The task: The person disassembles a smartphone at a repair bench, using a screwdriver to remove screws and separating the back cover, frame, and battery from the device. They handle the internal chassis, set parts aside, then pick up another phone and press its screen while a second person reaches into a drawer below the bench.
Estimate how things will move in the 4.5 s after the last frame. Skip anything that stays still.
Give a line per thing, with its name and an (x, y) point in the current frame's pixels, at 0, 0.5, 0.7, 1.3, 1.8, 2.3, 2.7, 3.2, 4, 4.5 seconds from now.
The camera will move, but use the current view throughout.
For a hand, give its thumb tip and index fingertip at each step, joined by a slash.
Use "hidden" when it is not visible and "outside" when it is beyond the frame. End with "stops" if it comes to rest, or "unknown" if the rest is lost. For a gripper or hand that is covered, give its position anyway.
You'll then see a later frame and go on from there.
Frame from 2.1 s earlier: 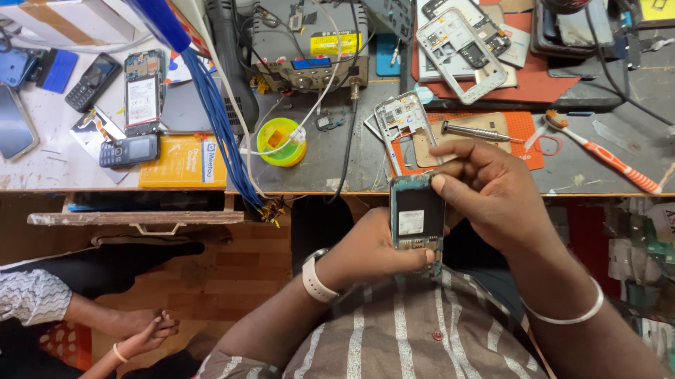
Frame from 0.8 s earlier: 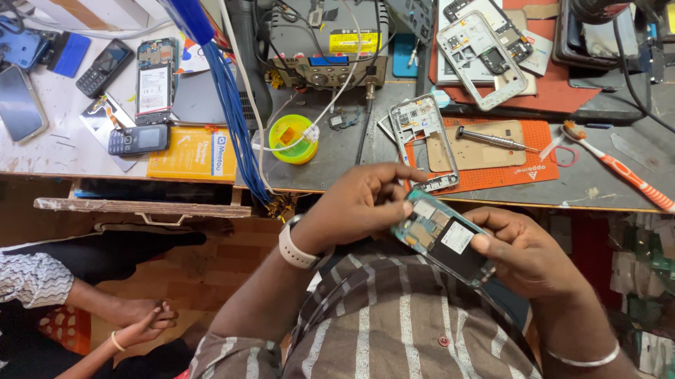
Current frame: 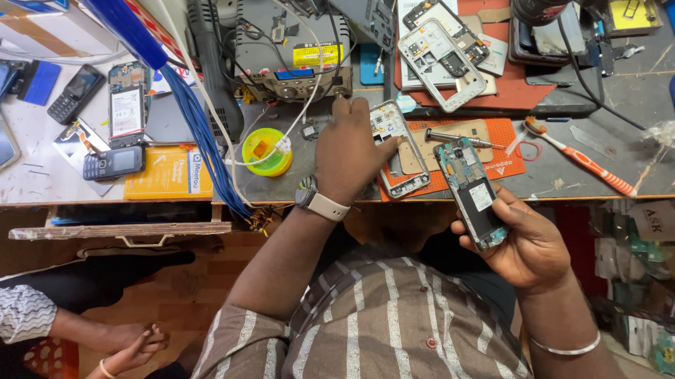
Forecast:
gold smartphone body with black screen: (471, 194) (468, 157) (432, 156) (393, 157) (391, 154) (394, 158) (392, 157) (396, 160) (393, 156) (390, 159)
silver and white phone midframe: (398, 149) (401, 162) (403, 165) (385, 167) stops
left hand: (397, 143)/(364, 116) (367, 138)/(363, 130) (364, 143)/(368, 130) (358, 143)/(369, 130) (354, 143)/(366, 131) (354, 145)/(367, 131) (361, 142)/(366, 134) (362, 142)/(368, 131) (354, 137)/(365, 128) (353, 141)/(362, 128)
right hand: (505, 201)/(473, 185) (511, 174)/(472, 161) (457, 181)/(439, 153) (397, 192)/(399, 156) (391, 193)/(395, 156) (394, 196)/(401, 159) (391, 198)/(396, 161) (398, 196)/(400, 158) (403, 187)/(403, 154) (400, 187)/(400, 156)

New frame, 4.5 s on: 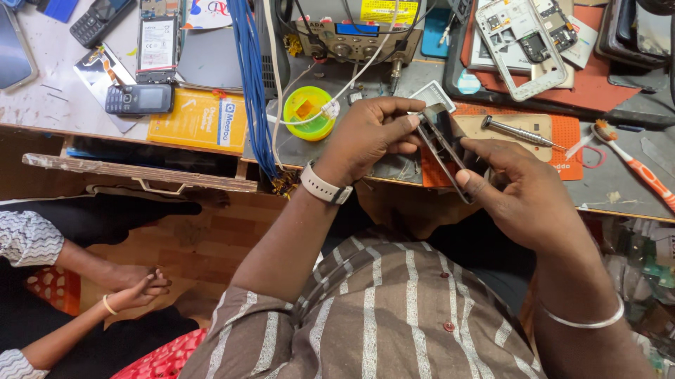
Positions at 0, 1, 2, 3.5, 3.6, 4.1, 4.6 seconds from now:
gold smartphone body with black screen: (451, 145) (570, 123) outside (620, 167) (624, 164) (620, 157) (620, 157)
silver and white phone midframe: (443, 155) (463, 135) (456, 117) (452, 106) (452, 105) (450, 99) (442, 95)
left hand: (414, 119)/(423, 107) (410, 118)/(418, 96) (400, 109)/(405, 81) (397, 105)/(398, 81) (397, 105)/(400, 83) (394, 101)/(395, 80) (390, 99)/(391, 77)
right hand: (461, 178)/(464, 145) (558, 161)/(603, 124) (647, 158)/outside (612, 198)/(629, 176) (627, 197)/(641, 176) (473, 192)/(495, 179) (418, 164)/(426, 162)

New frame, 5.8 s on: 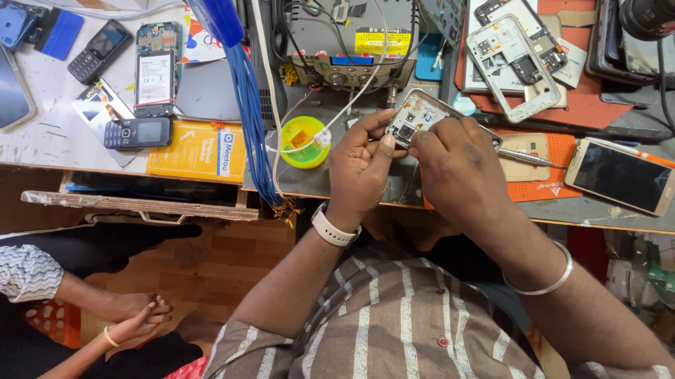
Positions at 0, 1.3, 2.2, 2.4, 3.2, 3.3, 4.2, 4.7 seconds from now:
gold smartphone body with black screen: (620, 176) (620, 176) (620, 176) (620, 176) (627, 181) (625, 182) (467, 143) (453, 142)
silver and white phone midframe: (441, 124) (440, 122) (443, 138) (445, 142) (445, 134) (445, 134) (453, 143) (448, 144)
left hand: (391, 139)/(392, 112) (401, 141)/(399, 117) (402, 151)/(384, 93) (406, 154)/(396, 96) (410, 152)/(393, 102) (410, 153)/(393, 103) (405, 143)/(409, 103) (405, 143)/(408, 108)
right hand: (417, 150)/(417, 147) (412, 154)/(409, 151) (610, 223)/(650, 153) (613, 217)/(657, 146) (618, 214)/(639, 155) (618, 213)/(642, 156) (472, 177)/(468, 116) (458, 177)/(450, 120)

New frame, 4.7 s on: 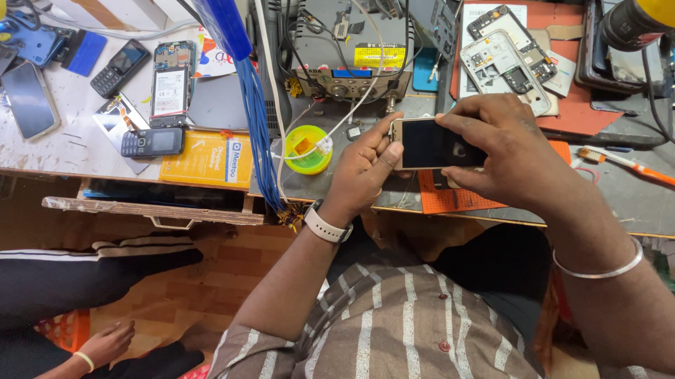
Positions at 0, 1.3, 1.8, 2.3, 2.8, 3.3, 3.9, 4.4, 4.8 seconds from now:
gold smartphone body with black screen: (443, 143) (433, 148) (448, 161) (454, 160) (459, 163) (478, 178) (483, 178) (474, 181) (460, 166)
silver and white phone midframe: (439, 145) (433, 150) (448, 154) (454, 154) (458, 158) hidden hidden hidden hidden
left hand: (399, 146)/(402, 113) (401, 141)/(401, 135) (417, 151)/(409, 151) (433, 151)/(423, 136) (438, 147)/(429, 137) (469, 172)/(468, 157) (472, 174)/(468, 158) (466, 173)/(461, 157) (431, 146)/(424, 136)
right hand: (449, 177)/(439, 123) (457, 168)/(457, 160) (478, 150)/(476, 137) (508, 164)/(503, 148) (512, 169)/(506, 151) (486, 179)/(481, 157) (491, 183)/(483, 158) (483, 185)/(477, 155) (496, 199)/(484, 168)

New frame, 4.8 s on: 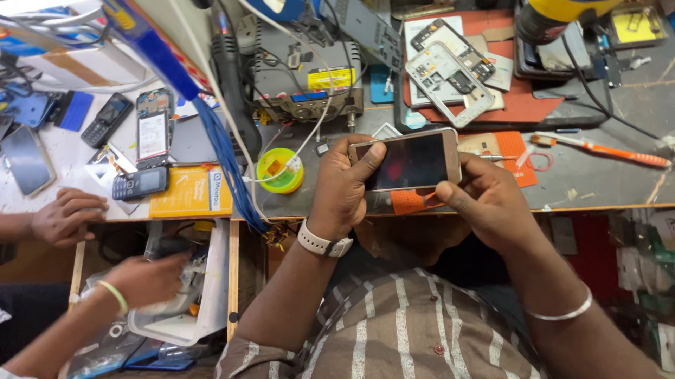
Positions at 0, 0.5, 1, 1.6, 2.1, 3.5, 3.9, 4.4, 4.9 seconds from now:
gold smartphone body with black screen: (406, 161) (409, 159) (413, 161) (413, 155) (435, 166) (424, 157) (414, 170) stops
left hand: (379, 147)/(374, 139) (382, 139)/(383, 134) (391, 146)/(384, 145) (386, 141)/(381, 137) (375, 142)/(392, 124) (391, 219)/(377, 203) (240, 328)/(240, 297) (180, 291)/(212, 269) (138, 358)/(158, 324)
right hand: (443, 187)/(432, 161) (433, 185)/(456, 133) (415, 166)/(452, 129) (422, 155)/(454, 119) (452, 153)/(425, 151) (430, 165)/(438, 149) (374, 235)/(380, 230) (359, 300)/(364, 289) (397, 277)/(398, 268)

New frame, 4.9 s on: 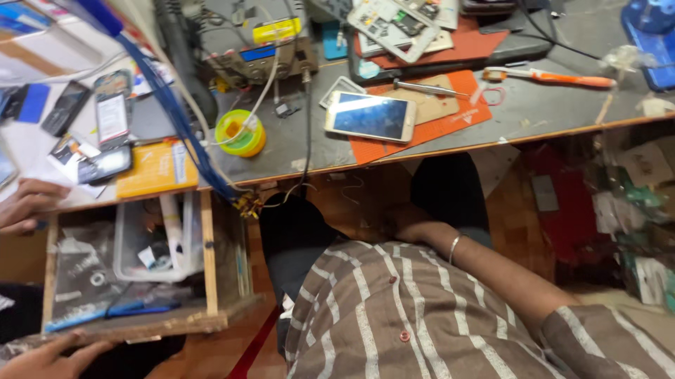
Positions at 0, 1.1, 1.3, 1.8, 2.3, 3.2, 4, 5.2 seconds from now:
left hand: (108, 332)/(127, 297) (222, 157)/(137, 137) (371, 106)/(335, 67) (381, 114)/(336, 57) (373, 133)/(326, 73) (381, 148)/(334, 80) stops
right hand: (371, 228)/(373, 222) (401, 173)/(400, 163) (401, 97)/(417, 72) (388, 101)/(405, 67) (383, 107)/(407, 89) (388, 114)/(408, 99) (392, 118)/(409, 102) (425, 92)/(438, 95)

